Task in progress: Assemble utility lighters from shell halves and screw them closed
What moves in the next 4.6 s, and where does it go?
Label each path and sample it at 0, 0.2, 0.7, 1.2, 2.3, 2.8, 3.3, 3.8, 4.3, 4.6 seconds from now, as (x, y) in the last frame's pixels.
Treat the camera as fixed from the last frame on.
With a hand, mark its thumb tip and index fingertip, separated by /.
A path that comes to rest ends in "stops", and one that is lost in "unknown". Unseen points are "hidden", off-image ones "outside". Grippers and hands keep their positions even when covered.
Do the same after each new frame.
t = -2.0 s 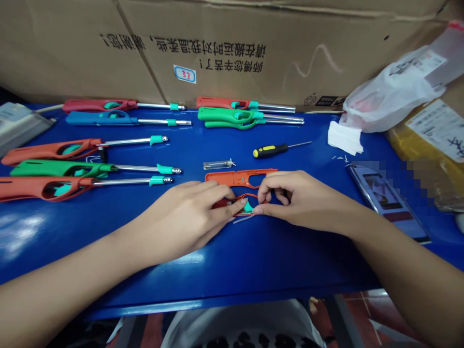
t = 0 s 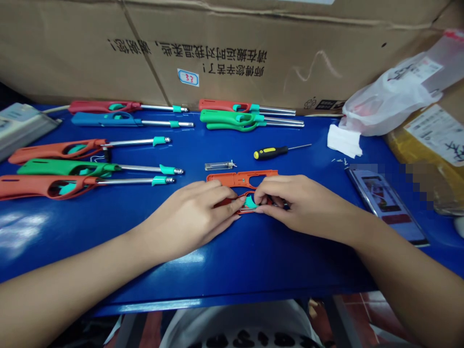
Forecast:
clear fuel tank: (220, 165) (220, 165) (220, 165) (220, 165) (220, 163) (239, 186) (234, 198) (223, 192) (222, 201) (223, 201)
left hand: (238, 216)/(244, 205) (238, 214)/(242, 205) (237, 216)/(250, 201) (237, 216)/(247, 202) (214, 166)/(223, 160) (238, 196)/(243, 180) (239, 205)/(252, 190) (229, 197)/(232, 190) (231, 206)/(240, 203) (229, 206)/(242, 203)
right hand: (261, 207)/(260, 211) (260, 204)/(262, 211) (259, 207)/(264, 212) (257, 206)/(262, 210) (254, 211)/(249, 207) (256, 189)/(254, 185) (255, 192)/(249, 195) (254, 210)/(248, 210) (254, 205)/(252, 209) (252, 202)/(250, 210)

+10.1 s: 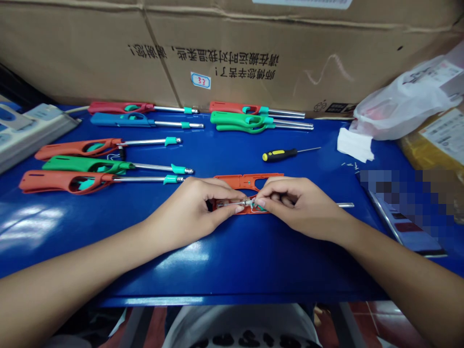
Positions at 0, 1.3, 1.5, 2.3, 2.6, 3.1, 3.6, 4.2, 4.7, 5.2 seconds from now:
left hand: (244, 207)/(256, 202) (239, 209)/(243, 210) (239, 208)/(244, 207) (236, 212)/(241, 208) (234, 214)/(242, 206) (234, 215)/(239, 209) (237, 213)/(244, 205) (244, 215)/(243, 210) (234, 206)/(238, 203) (228, 180)/(231, 171)
right hand: (260, 202)/(257, 209) (278, 185)/(278, 193) (278, 207)/(281, 208) (275, 206)/(278, 212) (269, 206)/(267, 205) (259, 200)/(254, 188) (272, 189)/(273, 190) (270, 204)/(272, 210) (262, 194)/(264, 193) (273, 184)/(264, 185)

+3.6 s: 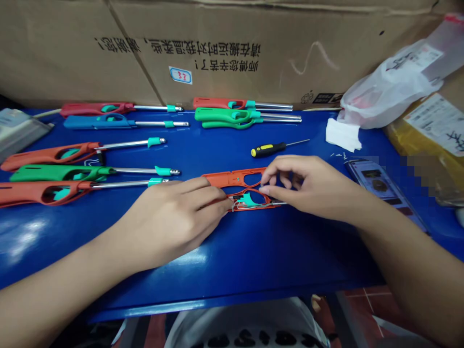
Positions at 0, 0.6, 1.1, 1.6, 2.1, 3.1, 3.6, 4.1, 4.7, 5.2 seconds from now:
orange shell half cover: (236, 178) (236, 178) (236, 178) (233, 178) (237, 170) (235, 199) (235, 201) (236, 205) (235, 203) (235, 191)
clear fuel tank: hidden hidden (228, 203) (215, 204) (215, 204) hidden hidden hidden hidden hidden
left hand: (224, 213)/(232, 204) (232, 215)/(232, 209) (221, 206)/(225, 203) (214, 179)/(217, 169) (218, 182)/(230, 160) (219, 212)/(225, 199) (220, 215)/(222, 201) (221, 219)/(222, 203) (221, 214)/(220, 203) (220, 201)/(220, 191)
right hand: (260, 186)/(262, 186) (259, 201)/(261, 207) (250, 191)/(253, 190) (261, 180)/(253, 181) (267, 168)/(267, 170) (259, 210)/(252, 196) (261, 207)/(256, 198) (263, 209)/(258, 201) (259, 210)/(257, 201) (259, 197)/(258, 189)

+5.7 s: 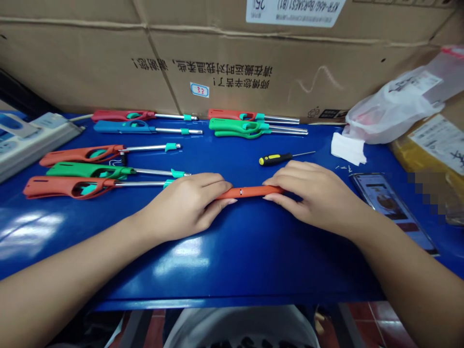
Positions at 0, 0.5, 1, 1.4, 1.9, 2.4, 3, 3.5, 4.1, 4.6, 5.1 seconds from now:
orange lighter body with metal nozzle: (244, 194) (244, 186) (250, 195) (247, 187) (238, 190) (231, 190) (229, 180) (227, 183) (238, 200) (238, 208) (241, 212)
orange shell half cover: (244, 190) (243, 185) (249, 193) (247, 185) (238, 188) (230, 187) (229, 178) (228, 181) (236, 198) (237, 206) (241, 210)
left hand: (232, 201)/(235, 196) (236, 175)/(242, 178) (246, 204)/(254, 189) (240, 196)/(245, 183) (242, 204)/(244, 183) (237, 197)/(239, 189) (232, 178)/(227, 181) (231, 180)/(227, 189) (242, 212)/(251, 195) (238, 214)/(247, 204) (249, 218)/(235, 213)
right hand: (269, 195)/(268, 191) (267, 196)/(261, 179) (263, 201)/(251, 188) (268, 194)/(256, 178) (269, 196)/(260, 191) (274, 200)/(273, 185) (277, 187)/(270, 184) (279, 183)/(272, 183) (271, 194)/(260, 190) (265, 202)/(253, 202) (260, 206)/(255, 214)

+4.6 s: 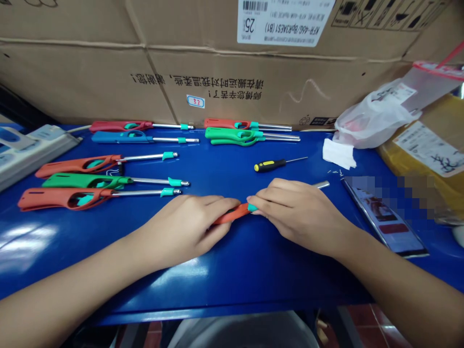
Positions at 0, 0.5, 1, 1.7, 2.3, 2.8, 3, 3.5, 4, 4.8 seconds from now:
orange lighter body with metal nozzle: (233, 215) (237, 219) (232, 205) (236, 197) (246, 192) (244, 201) (247, 205) (251, 209) (253, 210) (261, 215)
orange shell half cover: (233, 213) (237, 217) (232, 203) (236, 196) (246, 194) hidden hidden hidden hidden hidden
black and yellow screwdriver: (276, 164) (276, 164) (276, 164) (276, 164) (276, 164) (276, 164) (276, 164) (281, 174) (372, 131) (342, 132)
left hand: (234, 221)/(243, 211) (244, 225)/(231, 220) (231, 216)/(224, 207) (236, 200)/(235, 196) (233, 203)/(237, 194) (240, 208)/(242, 197) (235, 214)/(240, 199) (239, 219)/(244, 205) (239, 219)/(243, 205) (250, 230)/(251, 205)
right hand: (260, 208)/(249, 209) (255, 213)/(250, 220) (261, 204)/(256, 201) (264, 191)/(263, 196) (272, 195)/(265, 191) (255, 210)/(243, 197) (267, 184)/(257, 172) (278, 179)/(270, 172) (360, 122)/(359, 118) (376, 85)/(361, 103)

